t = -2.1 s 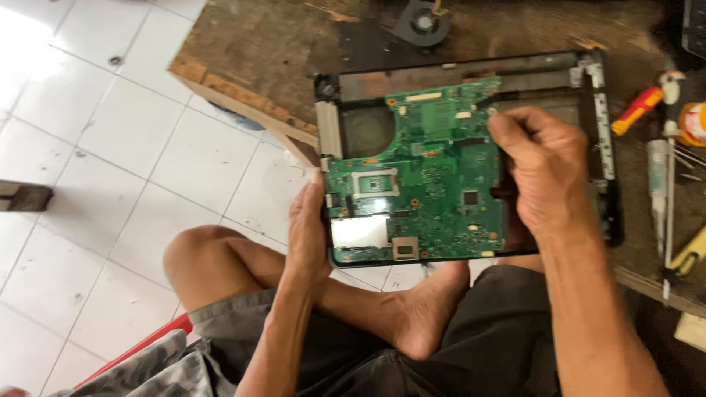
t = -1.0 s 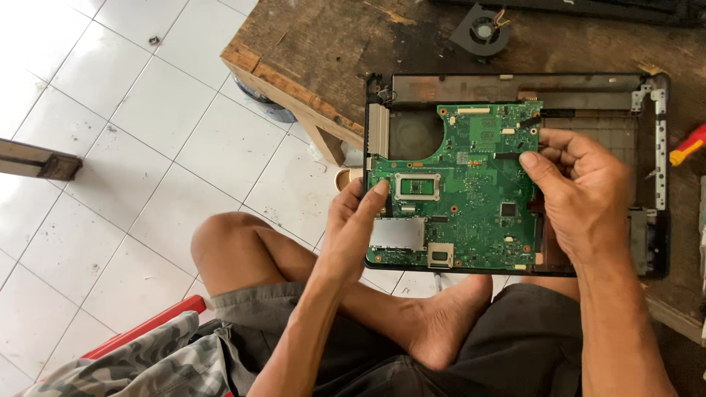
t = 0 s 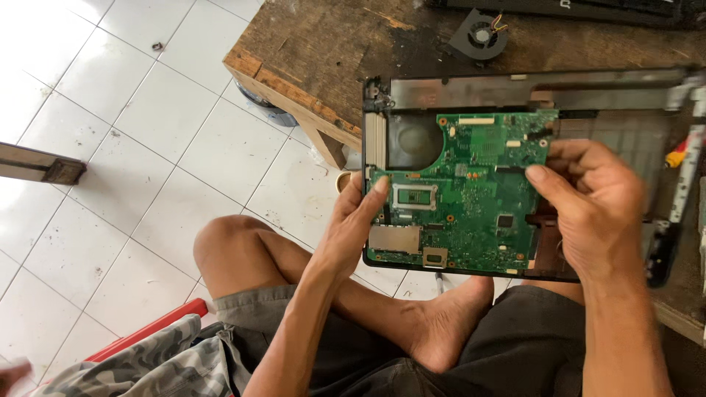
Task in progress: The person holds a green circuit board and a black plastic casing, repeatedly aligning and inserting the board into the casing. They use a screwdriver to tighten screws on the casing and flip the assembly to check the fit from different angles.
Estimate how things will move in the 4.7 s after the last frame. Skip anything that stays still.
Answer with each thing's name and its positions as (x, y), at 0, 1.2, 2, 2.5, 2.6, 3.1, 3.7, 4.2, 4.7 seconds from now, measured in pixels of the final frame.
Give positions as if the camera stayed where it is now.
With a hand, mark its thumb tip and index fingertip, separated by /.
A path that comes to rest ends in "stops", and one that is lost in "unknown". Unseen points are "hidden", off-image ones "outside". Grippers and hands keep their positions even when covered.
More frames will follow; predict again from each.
green circuit board: (463, 198) hidden hidden hidden hidden (485, 203) (462, 204) (484, 207) (491, 206)
black plastic laptop casing: (524, 179) (533, 250) (527, 242) (513, 231) (514, 233) (538, 148) (497, 162) (501, 155) (496, 156)
left hand: (380, 187)/(370, 178) (369, 244)/(384, 215) (369, 231)/(377, 216) (371, 234)/(372, 203) (374, 229)/(373, 200) (408, 234)/(404, 213) (395, 224)/(392, 205) (415, 257)/(418, 240) (428, 262)/(429, 248)
right hand: (531, 175)/(543, 159) (577, 248)/(616, 234) (579, 237)/(594, 236) (563, 234)/(569, 251) (552, 246)/(555, 262) (564, 174)/(571, 152) (571, 214)/(580, 197) (527, 270)/(527, 246) (528, 291)/(523, 268)

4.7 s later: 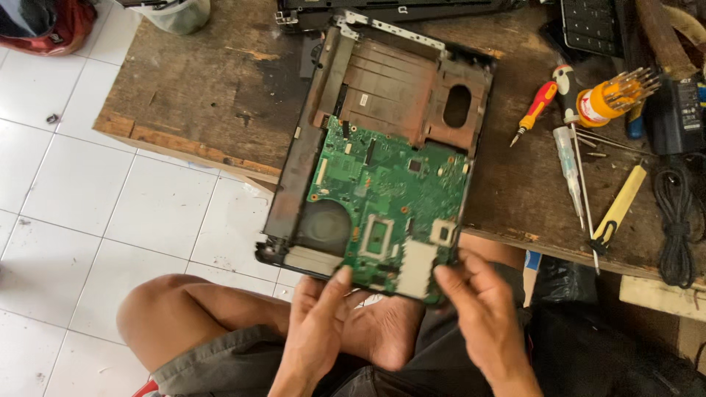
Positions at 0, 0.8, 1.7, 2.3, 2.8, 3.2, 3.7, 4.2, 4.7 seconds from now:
green circuit board: (393, 206) (411, 185) (404, 181) (401, 182) (402, 177) (402, 179) (394, 181) stops
black plastic laptop casing: (384, 160) (397, 140) (391, 137) (389, 137) (389, 135) (387, 135) (382, 138) stops
clear-handled screwdriver: (569, 171) (569, 171) (569, 171) (569, 171) (569, 171) (577, 166) (588, 158) (537, 236) (475, 270)
left hand: (347, 276)/(350, 260) (380, 261)/(388, 230) (385, 251)/(383, 237) (379, 258)/(369, 226) (365, 276)/(357, 283) (387, 258)/(397, 254) (400, 266)/(409, 257) (420, 269)/(430, 264) (419, 270)/(430, 274)
right hand: (443, 275)/(437, 254) (482, 265)/(477, 243) (474, 259)/(467, 241) (472, 264)/(470, 240) (468, 259)/(472, 240) (574, 214)/(587, 197) (586, 203)/(586, 201) (482, 261)/(483, 247) (455, 266)/(459, 261)

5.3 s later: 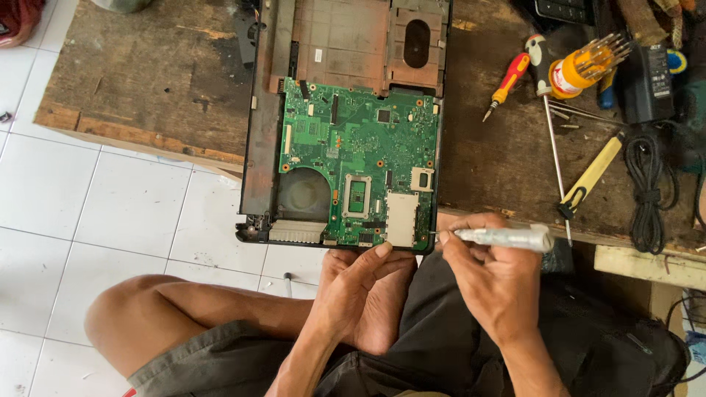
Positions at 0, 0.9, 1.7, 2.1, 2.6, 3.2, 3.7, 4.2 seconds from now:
clear-handled screwdriver: (496, 237) (495, 243) (515, 264) (475, 278) (500, 263) (440, 285) (428, 281) (454, 265)
left hand: (389, 251)/(402, 243) (390, 251)/(405, 252) (398, 235)/(393, 214) (398, 233)/(398, 217) (358, 241)/(378, 235) (346, 245)/(355, 250) (355, 239)/(376, 252) (351, 242)/(358, 248)
right hand: (447, 241)/(450, 240) (445, 235)/(447, 232) (466, 229)/(467, 215) (438, 252)/(455, 240) (463, 238)/(467, 216) (396, 270)/(394, 257) (381, 265)/(382, 265) (402, 259)/(399, 252)

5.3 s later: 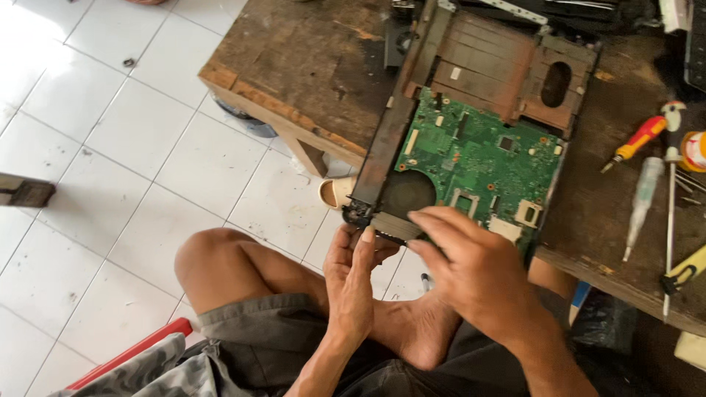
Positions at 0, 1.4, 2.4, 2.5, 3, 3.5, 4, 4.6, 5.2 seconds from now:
green circuit board: (477, 174) (482, 170) (489, 156) (486, 160) (461, 167) (451, 173) (463, 149) (453, 324) (470, 298)
black plastic laptop casing: (477, 132) (474, 128) (495, 135) (496, 135) (473, 141) (463, 148) (498, 114) (517, 328) (544, 289)
left hand: (369, 236)/(374, 227) (375, 233)/(378, 230) (403, 255)/(391, 230) (418, 254)/(402, 229) (389, 236)/(369, 213) (389, 240)/(372, 222) (352, 191)/(338, 144) (329, 291)/(341, 251) (341, 234)/(351, 207)
right hand: (416, 251)/(417, 217) (402, 238)/(401, 210) (440, 235)/(438, 206) (511, 235)/(510, 211) (511, 254)/(523, 237) (547, 189)/(560, 167) (527, 221)/(545, 208) outside (546, 330)/(563, 313)

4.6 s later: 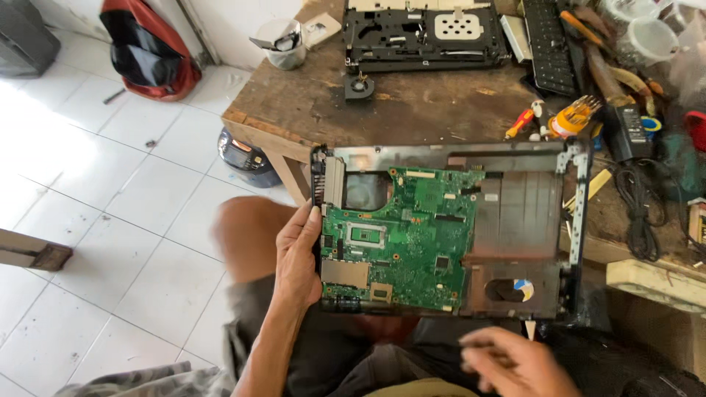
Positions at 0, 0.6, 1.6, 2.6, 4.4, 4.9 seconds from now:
green circuit board: (406, 237) (411, 212) (426, 143) (414, 274) hidden hidden
black plastic laptop casing: (447, 229) (456, 198) (457, 103) (451, 160) (443, 167) (442, 158)
left hand: (317, 216)/(325, 199) (321, 173)/(328, 164) (350, 102)/(359, 84) (351, 134)/(356, 129) (336, 142)/(353, 143) (337, 134)/(355, 134)
right hand: (472, 354)/(464, 342) (463, 223)/(476, 217) (465, 163)/(475, 171) (443, 295)/(448, 244) unknown

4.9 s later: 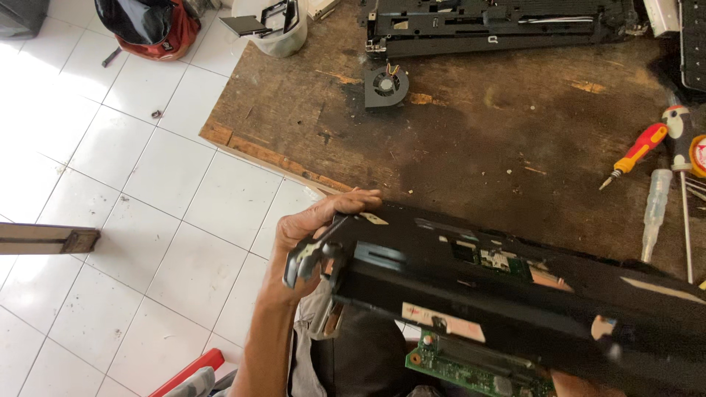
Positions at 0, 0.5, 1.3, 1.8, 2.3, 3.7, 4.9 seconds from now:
green circuit board: hidden (479, 228) (456, 168) (456, 185) (444, 222) (434, 241) (438, 249)
black plastic laptop casing: (513, 292) (511, 168) (492, 144) (486, 159) (491, 198) (490, 223) (487, 229)
left hand: (332, 236)/(366, 210) (340, 182)/(367, 177) (350, 173)/(374, 150) (364, 194)/(381, 164) (365, 236)/(370, 203) (362, 184)/(352, 175) (354, 211)/(338, 242)

